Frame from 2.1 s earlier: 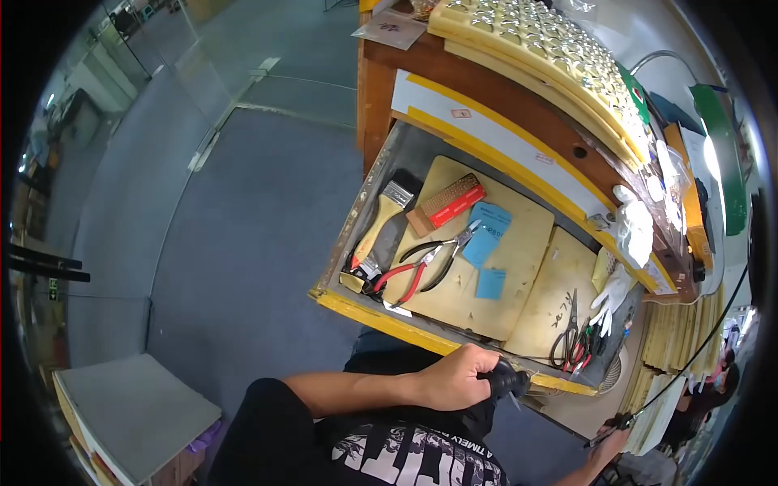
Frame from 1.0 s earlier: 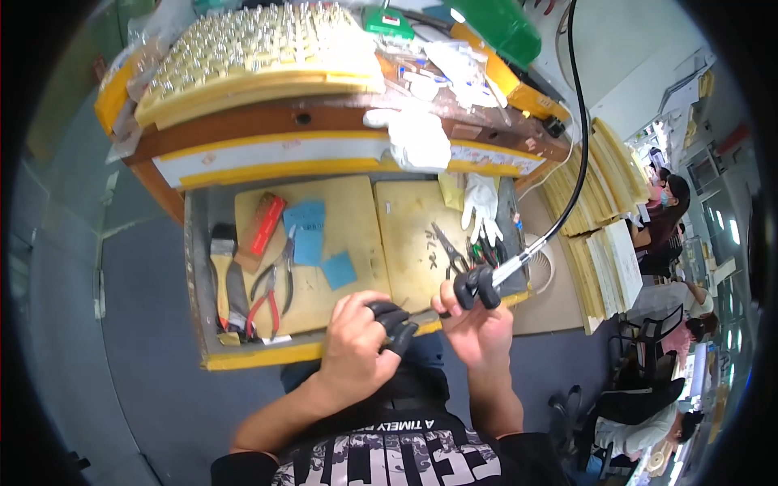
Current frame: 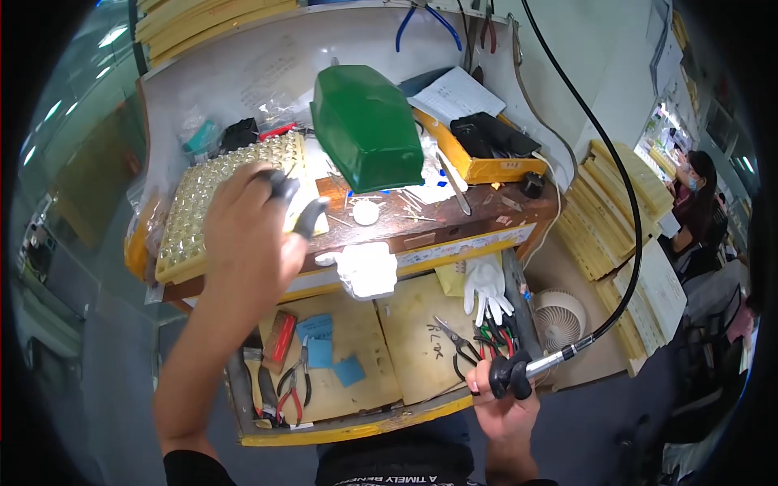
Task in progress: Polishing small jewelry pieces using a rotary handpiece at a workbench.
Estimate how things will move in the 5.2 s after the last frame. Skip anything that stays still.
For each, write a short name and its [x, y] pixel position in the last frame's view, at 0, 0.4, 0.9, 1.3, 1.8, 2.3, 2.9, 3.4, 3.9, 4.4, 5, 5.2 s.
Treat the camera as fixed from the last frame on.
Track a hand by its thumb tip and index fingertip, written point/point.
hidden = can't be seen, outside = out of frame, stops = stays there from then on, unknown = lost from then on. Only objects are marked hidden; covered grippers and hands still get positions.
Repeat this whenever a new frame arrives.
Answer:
silver rotary handpiece with black flexible shaft: [542, 363] [514, 347] [493, 340] [490, 345] [471, 362] [550, 369] [599, 374] [609, 370] [600, 373] [549, 391] [514, 420] [523, 404]
blue sandpaper piece on a mandrel: hidden hidden [404, 368] [408, 369] [459, 390] [508, 406] [565, 405] [569, 401] [548, 407] [532, 440] [496, 469] [480, 447]
metal pin vise tool: hidden hidden hidden hidden hidden hidden hidden hidden hidden [433, 339] [397, 348] [381, 345]
thin metal bit: [381, 343] [365, 297] [339, 220] stops
left hand: [297, 210]/[289, 196] [378, 393]/[396, 371] [390, 403]/[410, 378] [392, 403]/[411, 380] [409, 398]/[409, 371] [453, 363]/[466, 357] [504, 364]/[505, 360] [500, 362]/[499, 360] [503, 330]/[502, 314] [416, 328]/[420, 322] [386, 346]/[385, 334] [375, 350]/[371, 333]
right hand: [521, 369]/[509, 384] [489, 355]/[473, 362] [467, 350]/[453, 336] [460, 351]/[451, 358] [436, 372]/[432, 369] [539, 383]/[521, 386] [586, 386]/[581, 391] [592, 385]/[590, 387] [562, 390]/[572, 388] [528, 411]/[527, 410] [504, 447]/[499, 439] [499, 440]/[494, 431]

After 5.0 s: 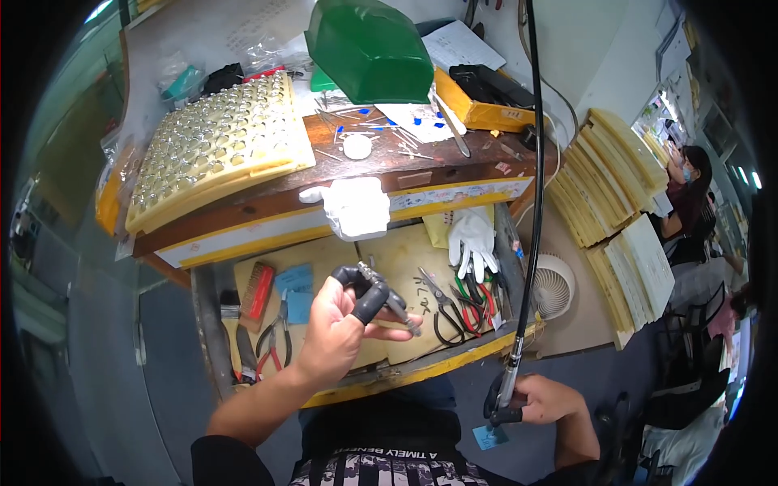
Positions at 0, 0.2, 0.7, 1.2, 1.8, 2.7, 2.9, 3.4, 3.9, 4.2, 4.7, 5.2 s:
silver rotary handpiece with black flexible shaft: [508, 384] [519, 367] [580, 262] [565, 236] [566, 228] [558, 229] [558, 229] [558, 230] [559, 231] [577, 235] [595, 239] [574, 228]
blue sandpaper piece on a mandrel: [490, 436] [475, 412] [491, 293] [487, 246] [491, 237] [484, 238] [485, 239] [486, 240] [486, 241] [504, 242] [518, 247] [496, 237]
metal pin vise tool: [389, 299] [371, 295] [348, 320] [435, 345] [466, 323] [470, 321] [468, 319] [472, 320] [468, 320] [457, 317] [463, 315] [469, 318]
left hand: [377, 296]/[376, 283] [365, 300]/[360, 282] [326, 322]/[329, 321] [430, 358]/[448, 311] [458, 321]/[476, 311] [468, 315]/[474, 308] [466, 309]/[470, 307] [471, 311]/[468, 306] [464, 313]/[463, 308] [457, 308]/[459, 305] [462, 311]/[471, 304] [468, 313]/[473, 304]
right hand: [498, 413]/[493, 405] [495, 405]/[489, 395] [559, 279]/[553, 252] [539, 256]/[541, 216] [542, 241]/[539, 222] [532, 239]/[532, 226] unknown

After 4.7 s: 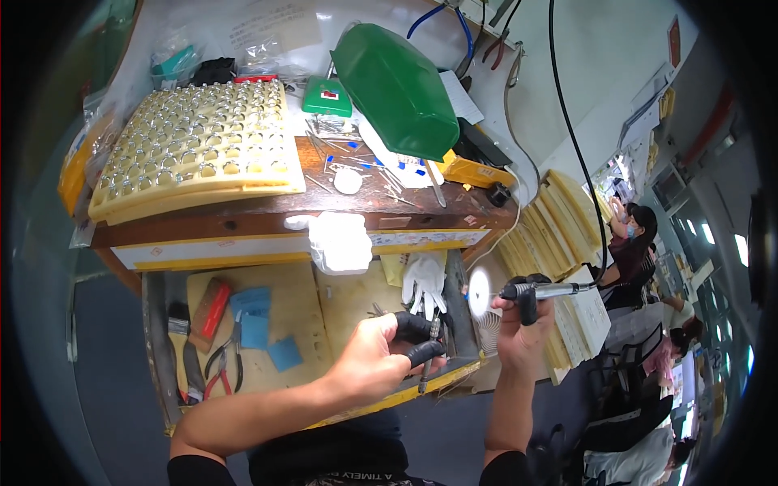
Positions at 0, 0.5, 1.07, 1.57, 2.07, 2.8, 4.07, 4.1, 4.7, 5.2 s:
silver rotary handpiece with black flexible shaft: [550, 290] [534, 281] [532, 283] [532, 283] [532, 282] [531, 282] [592, 218] [594, 221] [579, 212] [521, 171]
blue sandpaper piece on a mandrel: [479, 293] [462, 283] [457, 287] [458, 287] [456, 288] [455, 289] [534, 252] [536, 254] [525, 247] [492, 217]
metal pin vise tool: [429, 352] [435, 355] [435, 356] [436, 354] [431, 352] [428, 344] [487, 233] [488, 231] [457, 214] [463, 168]
left hand: [429, 349]/[436, 343] [435, 350]/[439, 343] [440, 352]/[435, 343] [442, 351]/[427, 337] [442, 350]/[422, 332] [443, 348]/[421, 329] [461, 266]/[481, 246] [463, 260]/[482, 241] [441, 230]/[447, 217] [447, 198]/[461, 181]
right hand: [525, 298]/[526, 285] [509, 289]/[509, 274] [506, 292]/[507, 272] [505, 291]/[507, 271] [505, 291]/[507, 271] [504, 292]/[504, 271] [566, 225]/[567, 216] [569, 228]/[570, 219] [553, 227]/[557, 212] [520, 207]/[516, 190]

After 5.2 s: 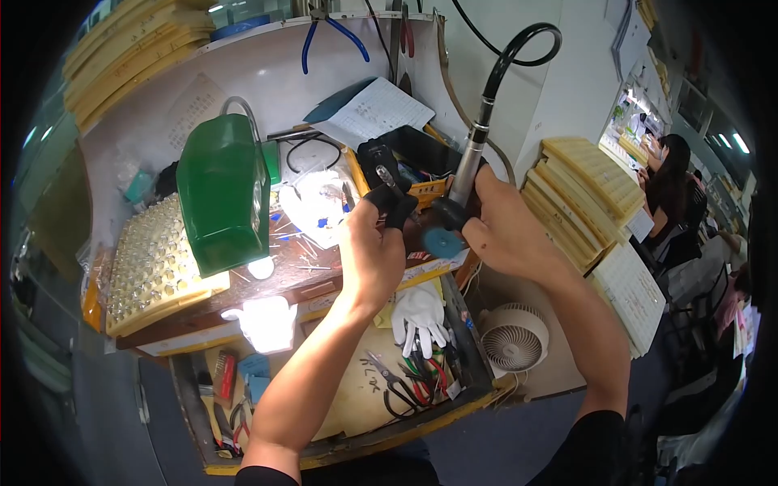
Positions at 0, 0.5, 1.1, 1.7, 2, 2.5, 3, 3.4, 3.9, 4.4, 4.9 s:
silver rotary handpiece with black flexible shaft: [467, 170] [458, 164] [456, 162] [454, 164] [454, 165] [454, 162] [500, 183] [525, 334] [468, 369] [525, 404] [499, 399]
blue sandpaper piece on a mandrel: [442, 242] [437, 240] [435, 239] [435, 239] [434, 239] [433, 235] [450, 263] [458, 383] [406, 422] [485, 456] [431, 443]
metal pin vise tool: [394, 194] [414, 198] [416, 195] [415, 198] [416, 199] [416, 199] [407, 197] [375, 384] [313, 401] [364, 364] hidden
left hand: [384, 236]/[397, 210] [387, 237]/[407, 203] [388, 239]/[406, 209] [398, 234]/[396, 231] [397, 234]/[394, 232] [397, 236]/[392, 233] [399, 234]/[404, 205] [355, 398]/[364, 390] [303, 396]/[309, 392] [346, 371]/[346, 356] [288, 407]/[296, 404]
right hand: [477, 218]/[469, 196] [468, 210]/[458, 186] [459, 211]/[465, 193] [458, 210]/[463, 195] [458, 209]/[464, 194] [456, 207]/[462, 193] [482, 229]/[473, 202] [501, 349]/[506, 332] [443, 388]/[447, 369] [498, 430]/[505, 410] [469, 422]/[473, 404]

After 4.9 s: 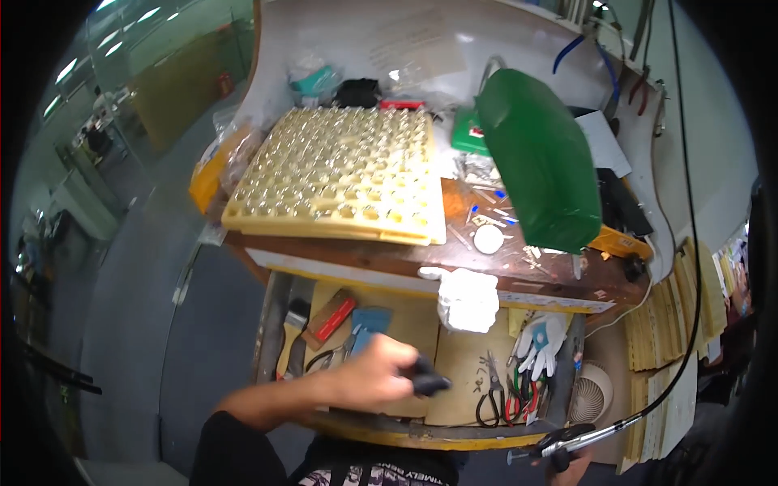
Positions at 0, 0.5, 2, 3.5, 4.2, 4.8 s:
silver rotary handpiece with black flexible shaft: [583, 440] [603, 401] [572, 330] [549, 328] stops
blue sandpaper piece on a mandrel: [509, 458] [526, 418] [472, 332] [456, 317] [462, 318] [455, 314]
wooden bur block with red label: [329, 318] [329, 318] [409, 331] [425, 333] [408, 332] [418, 333]
left hand: [418, 382]/[428, 382] [308, 343]/[302, 334] [372, 310]/[409, 302] [401, 332]/[408, 299] [383, 310]/[402, 291] [398, 317]/[403, 290]
right hand: [553, 451]/[559, 437] [594, 410]/[586, 388] [509, 334]/[517, 316] [493, 328]/[485, 321] [491, 331]/[479, 325] [480, 331]/[469, 319]

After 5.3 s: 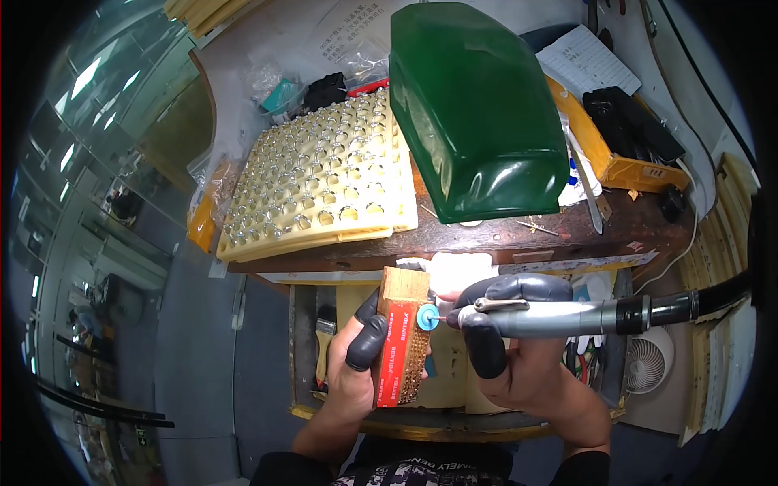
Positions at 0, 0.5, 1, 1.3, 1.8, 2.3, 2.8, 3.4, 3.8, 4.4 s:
right hand: [457, 332]/[451, 316] [460, 328]/[458, 315] [464, 321]/[462, 317] [464, 320]/[464, 313] [465, 322]/[465, 315] [463, 316]/[460, 308] stops

